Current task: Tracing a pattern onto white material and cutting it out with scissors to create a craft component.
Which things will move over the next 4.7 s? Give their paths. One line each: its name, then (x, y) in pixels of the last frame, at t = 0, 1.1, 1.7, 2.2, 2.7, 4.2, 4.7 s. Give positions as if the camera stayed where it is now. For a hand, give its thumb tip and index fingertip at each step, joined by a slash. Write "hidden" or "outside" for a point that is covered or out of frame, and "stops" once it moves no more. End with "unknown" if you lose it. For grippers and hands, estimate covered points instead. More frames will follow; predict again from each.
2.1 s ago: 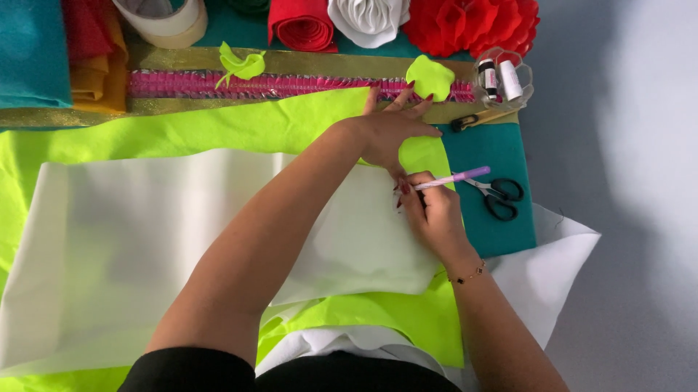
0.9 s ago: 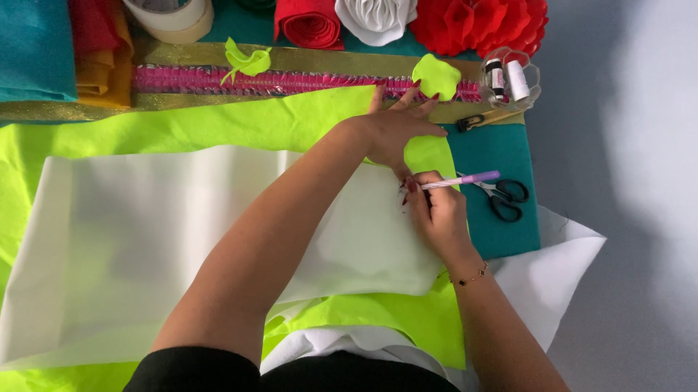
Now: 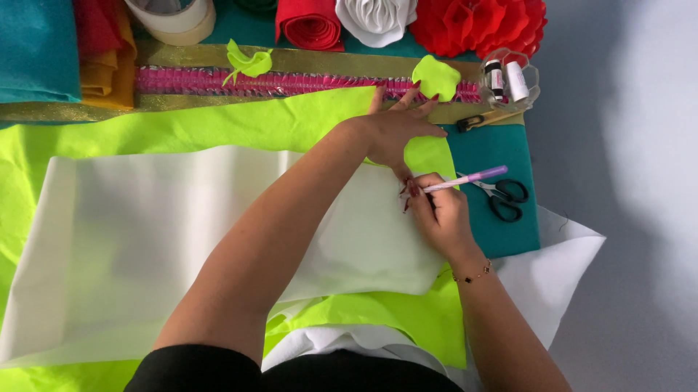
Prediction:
purple and white pen: (455, 182) (444, 184) (443, 183) (442, 183) (444, 184) (440, 186) (438, 188)
right hand: (417, 187)/(411, 191) (406, 189)/(402, 193) (408, 193)/(403, 198) (408, 194)/(404, 199) (409, 193)/(405, 201) (412, 199)/(407, 208) (410, 200)/(404, 208)

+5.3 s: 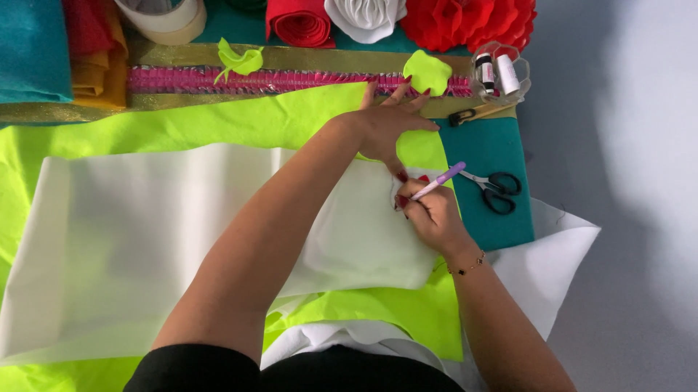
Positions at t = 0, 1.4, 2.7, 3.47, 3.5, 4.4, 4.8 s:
purple and white pen: (432, 185) (570, 137) (476, 140) stops
black-handled scissors: (486, 185) (486, 185) (507, 214) (459, 307) (455, 313) (408, 318) (407, 310)
Hello Kitty felt face: (400, 193) (400, 193) (339, 165) (352, 168) stops
folded white fabric sheet: (204, 232) (204, 232) (204, 232) (204, 232) (204, 232) (244, 241) (243, 242)
left hand: (403, 184)/(437, 128) (404, 182)/(439, 138) (303, 158)/(317, 128) (374, 270)/(397, 236) (376, 274)/(396, 236) (386, 284)/(394, 281) (387, 294)/(396, 289)
right hand: (405, 199)/(400, 207) (513, 162)/(499, 190) (514, 243)/(521, 218) (455, 323)/(439, 317) (450, 328)/(433, 323) (406, 325)/(395, 341) (401, 318)/(397, 338)

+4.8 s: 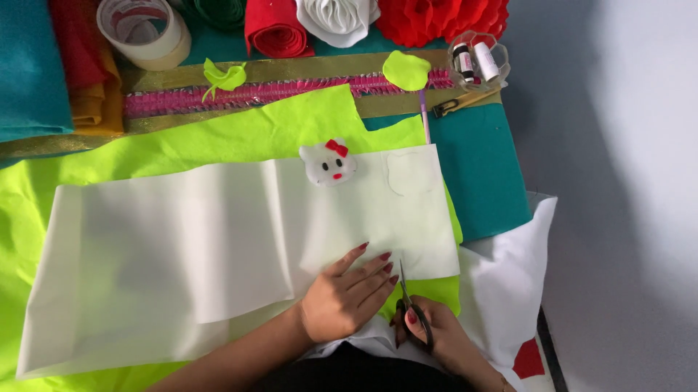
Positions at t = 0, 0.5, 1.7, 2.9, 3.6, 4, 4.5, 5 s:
black-handled scissors: (407, 303) (409, 306) (492, 258) (477, 225) (476, 228) (472, 229) stops
left hand: (383, 288)/(392, 283) (383, 291)/(392, 288) (388, 352)/(388, 336) (397, 298)/(386, 334) stops
right hand: (402, 310)/(401, 331) (406, 315)/(407, 344) (482, 278)/(512, 277) (475, 246)/(491, 243) (477, 248)/(486, 252) (478, 245)/(483, 251) (470, 249)/(480, 254) (471, 249)/(482, 252)

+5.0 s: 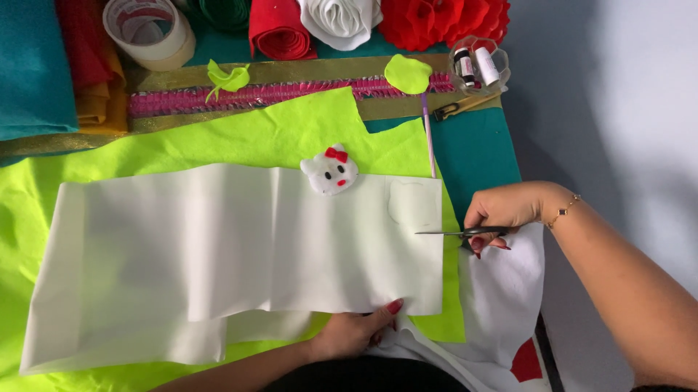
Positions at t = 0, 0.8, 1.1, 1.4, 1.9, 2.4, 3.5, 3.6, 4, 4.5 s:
black-handled scissors: (467, 232) (459, 233) (454, 233) (454, 233) (450, 237) (445, 239) (440, 237) (440, 237) (448, 240) (351, 143)
left hand: (398, 302)/(389, 335) (398, 302)/(388, 339) (399, 304)/(383, 342) (399, 305)/(385, 340) (399, 306)/(380, 343) (400, 307)/(373, 345) (401, 308)/(377, 345) (401, 307)/(376, 344) (399, 307)/(375, 345) (405, 320)/(373, 340)
right hand: (470, 250)/(481, 254) (462, 252)/(472, 257) (453, 254)/(467, 256) (454, 253)/(468, 256) (442, 255)/(463, 263) (447, 259)/(460, 264) (443, 258)/(451, 260) (443, 257)/(452, 261) (459, 261)/(464, 262) (357, 180)/(353, 147)

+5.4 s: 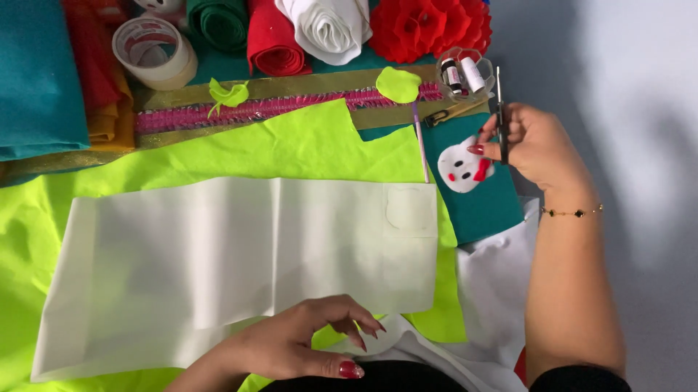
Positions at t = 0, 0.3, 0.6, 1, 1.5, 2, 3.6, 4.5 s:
black-handled scissors: (502, 118) (518, 145) (523, 212) (515, 245) (421, 298) (434, 291) (422, 173) (471, 91)
folded white fabric sheet: (242, 264) (242, 264) (240, 252) (250, 256) (263, 239) (251, 235) (254, 256) (357, 186)
left hand: (354, 371)/(378, 330) (366, 334)/(373, 313) (375, 215)/(360, 170) (399, 206)/(395, 197) (389, 144)/(388, 89) (382, 263)/(388, 267) unknown
right hand: (477, 149)/(488, 133) (499, 170)/(497, 155) (504, 239)/(502, 216) (498, 269)/(491, 245) (423, 297)/(404, 320) (435, 296)/(416, 315) (398, 214)/(412, 180) (414, 121)/(448, 84)

